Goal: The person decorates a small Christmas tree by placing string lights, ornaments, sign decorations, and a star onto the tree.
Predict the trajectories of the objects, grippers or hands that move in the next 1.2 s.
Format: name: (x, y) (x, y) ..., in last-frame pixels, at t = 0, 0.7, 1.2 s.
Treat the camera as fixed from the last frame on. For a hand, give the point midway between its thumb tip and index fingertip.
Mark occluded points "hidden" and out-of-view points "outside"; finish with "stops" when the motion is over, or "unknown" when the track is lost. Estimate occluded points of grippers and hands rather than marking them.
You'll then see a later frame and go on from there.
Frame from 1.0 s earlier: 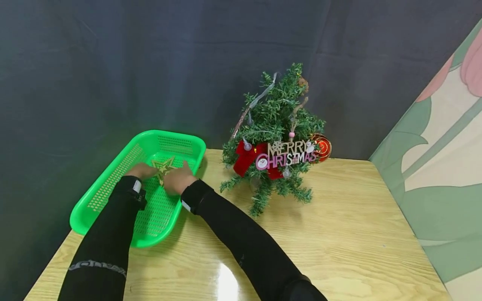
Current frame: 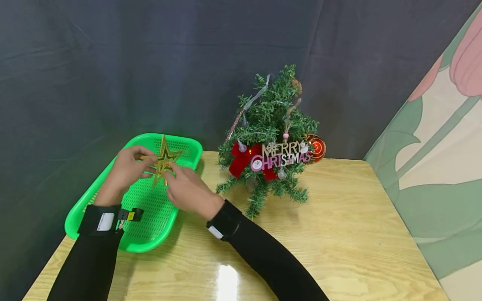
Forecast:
gold star tree topper: (163, 161) (192, 173) hidden
left hand: (163, 157) (189, 173) unknown
right hand: (171, 181) (208, 172) unknown

